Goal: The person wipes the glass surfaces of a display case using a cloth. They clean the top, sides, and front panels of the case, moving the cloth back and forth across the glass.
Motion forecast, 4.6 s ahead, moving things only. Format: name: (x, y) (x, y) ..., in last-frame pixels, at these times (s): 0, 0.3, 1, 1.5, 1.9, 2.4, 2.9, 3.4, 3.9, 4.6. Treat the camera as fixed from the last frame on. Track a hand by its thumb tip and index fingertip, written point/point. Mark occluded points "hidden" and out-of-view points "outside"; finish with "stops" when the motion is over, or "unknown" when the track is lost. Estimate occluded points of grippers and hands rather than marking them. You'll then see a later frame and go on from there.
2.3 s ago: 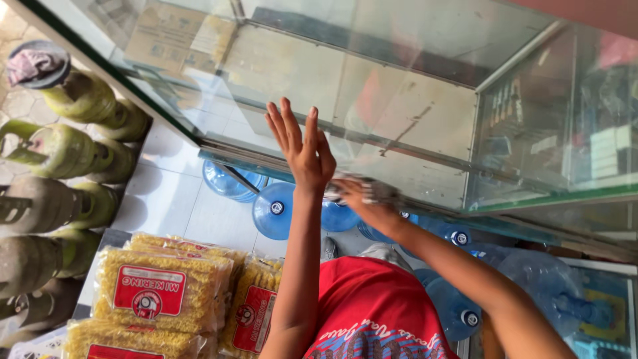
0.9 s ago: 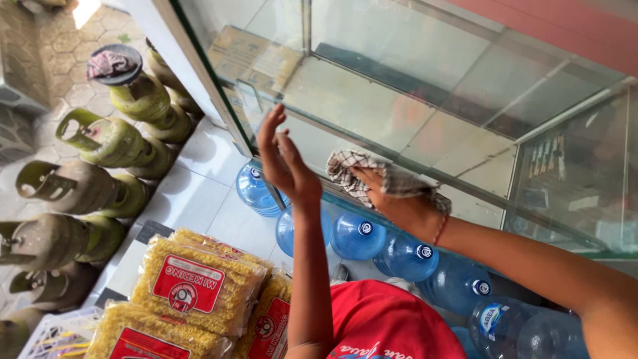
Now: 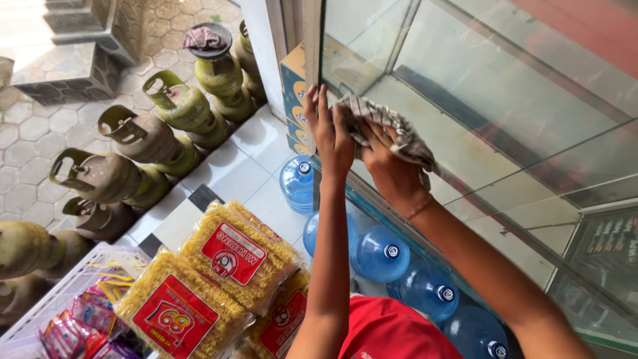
checkered cloth: (389, 130) (445, 253) (467, 274) (494, 302) (468, 303) (517, 303) (520, 296) (470, 262) (503, 273) (548, 315)
sliding glass door panel: (449, 130) (449, 130) (499, 161) (518, 159) (499, 165) (491, 174) (495, 179) (504, 191) (550, 230) (545, 253)
left hand: (334, 110)/(325, 89) (331, 104)/(319, 87) (358, 122)/(359, 119) (347, 97)/(353, 82) (374, 123)/(373, 100) (505, 219)/(487, 169) (441, 169)/(413, 117) (501, 223)/(497, 185) (476, 188)/(479, 163) (511, 240)/(538, 228)
right hand: (373, 156)/(362, 141) (470, 252)/(486, 225) (507, 279)/(600, 302) (539, 310)/(628, 312) (516, 314)/(584, 291) (582, 281)/(564, 271) (592, 282)/(588, 274) (519, 245)/(528, 240) (564, 262)/(575, 262) (623, 319)/(631, 322)

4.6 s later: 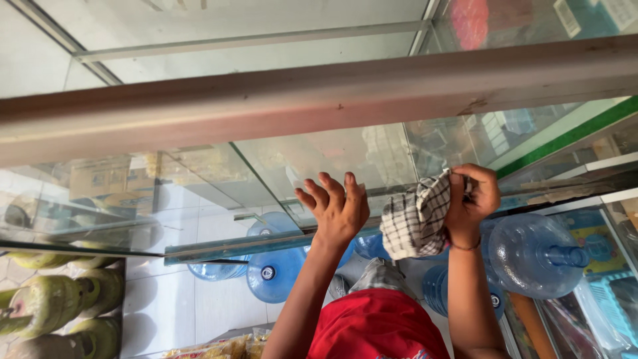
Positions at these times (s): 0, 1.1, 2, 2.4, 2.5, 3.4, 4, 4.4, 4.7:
checkered cloth: (419, 217) (456, 134) (342, 188) (295, 183) (281, 178) (399, 175) (390, 202) (433, 208) (402, 219)
sliding glass door panel: (379, 175) (363, 168) stops
left hand: (351, 188)/(347, 174) (347, 180)/(352, 153) (303, 258)/(290, 187) (270, 275)/(216, 211) (271, 279)/(208, 216) (276, 172)/(264, 155) (380, 173)/(368, 149) (435, 205)/(432, 166) (411, 197)/(419, 180)
right hand: (456, 174)/(462, 170) (404, 156)/(500, 134) (323, 200)/(318, 183) (283, 204)/(276, 166) (265, 196)/(266, 151) (381, 176)/(389, 147) (390, 193)/(396, 168) (391, 198)/(407, 177) (374, 215)/(383, 196)

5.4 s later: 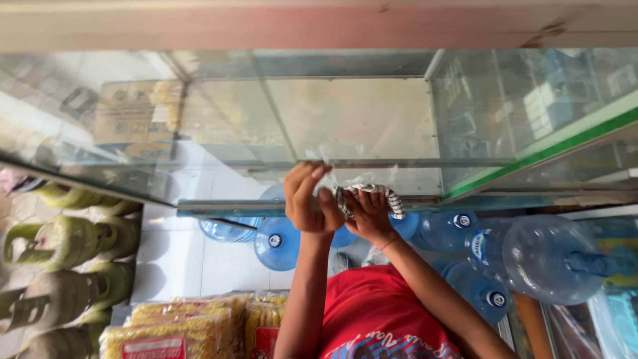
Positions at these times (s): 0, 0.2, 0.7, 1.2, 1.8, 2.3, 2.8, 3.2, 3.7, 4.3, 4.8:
checkered cloth: (371, 197) (363, 192) (322, 186) (384, 200) (537, 149) (449, 198) (393, 183) (401, 143) (310, 163) (327, 184) (360, 177)
left hand: (326, 186)/(321, 171) (309, 188)/(304, 172) (262, 205)/(254, 178) (319, 198)/(312, 179) (427, 190)/(427, 151) (405, 186)/(399, 154) (351, 195)/(348, 163) (290, 216)/(288, 174) (232, 241)/(227, 193) (241, 231)/(235, 197) (294, 214)/(287, 184)
right hand: (345, 214)/(346, 188) (348, 203)/(346, 177) (313, 198)/(306, 185) (383, 212)/(376, 203) (504, 138)/(610, 125) (412, 177)/(466, 164) (366, 195)/(390, 165) (380, 167)/(401, 137) (306, 179)/(294, 146) (308, 202)/(296, 181) (348, 195)/(371, 161)

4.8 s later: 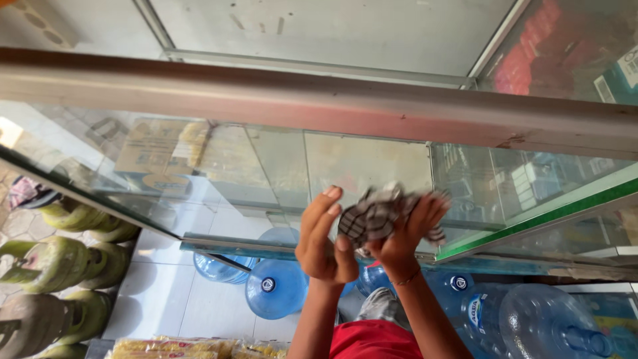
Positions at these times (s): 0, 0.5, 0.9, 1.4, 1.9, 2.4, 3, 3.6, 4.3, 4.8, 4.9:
checkered cloth: (384, 214) (420, 312) (402, 305) (395, 301) (365, 300) (343, 309) (396, 224) (315, 203) (304, 197) (306, 177) (311, 193)
sliding glass door panel: (404, 199) (414, 204) (409, 217) (398, 221) (257, 194) (222, 200) (181, 214) stops
left hand: (341, 232)/(337, 205) (485, 261)/(485, 226) (464, 251)/(449, 214) (409, 227)/(383, 198) (380, 214)/(289, 191) (341, 207)/(284, 197) (302, 238)/(241, 203) (297, 241)/(254, 180) (255, 225)/(217, 157) (272, 225)/(240, 171) (273, 226)/(242, 175)
right hand: (371, 231)/(395, 201) (436, 264)/(462, 239) (401, 254)/(427, 227) (403, 270)/(433, 237) (358, 275)/(374, 230) (329, 278)/(324, 253) (397, 215)/(402, 199) (297, 222)/(299, 201) (309, 217)/(315, 195) (293, 205)/(299, 184) (288, 222)/(290, 202)

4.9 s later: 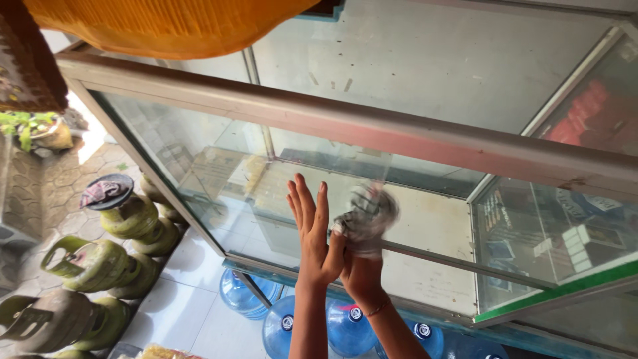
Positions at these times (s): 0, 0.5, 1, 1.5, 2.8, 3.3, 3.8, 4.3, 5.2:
checkered cloth: (365, 214) (357, 184) (362, 214) (285, 190) (338, 196) (423, 350) outside outside outside
left hand: (339, 225)/(322, 182) (311, 258)/(293, 206) (346, 292)/(333, 239) (278, 189)/(240, 169) (368, 197)/(320, 172) (409, 343)/(389, 329) outside outside outside
right hand: (341, 235)/(346, 218) (359, 221)/(354, 207) (361, 252)/(353, 244) (414, 227)/(413, 203) (396, 221)/(403, 190) outside/(433, 320) outside outside outside

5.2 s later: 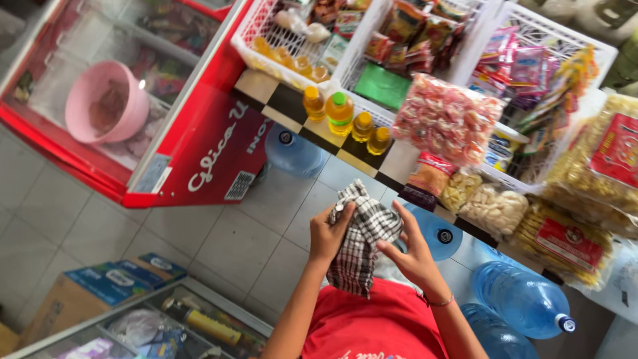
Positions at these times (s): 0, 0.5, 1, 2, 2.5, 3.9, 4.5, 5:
checkered cloth: (359, 237) (398, 196) (387, 198) (370, 195) (451, 274) (541, 205) (544, 217) (534, 205)
small clear bag of pale snacks: (495, 208) (495, 208) (495, 208) (495, 208) (447, 172) (461, 177) (514, 182) (506, 175)
left hand: (355, 206)/(352, 214) (403, 202)/(395, 168) (384, 183)/(389, 186) (371, 204)/(374, 193) (443, 191)/(434, 181) (462, 176)/(458, 169) (503, 163)/(506, 165) (502, 176)/(498, 171)
right hand: (381, 243)/(395, 204) (419, 191)/(411, 182) (469, 200)/(473, 180) (384, 222)/(435, 201) (450, 283)/(458, 272) (533, 222)/(543, 205) (536, 226)/(539, 219) (509, 230)/(510, 213)

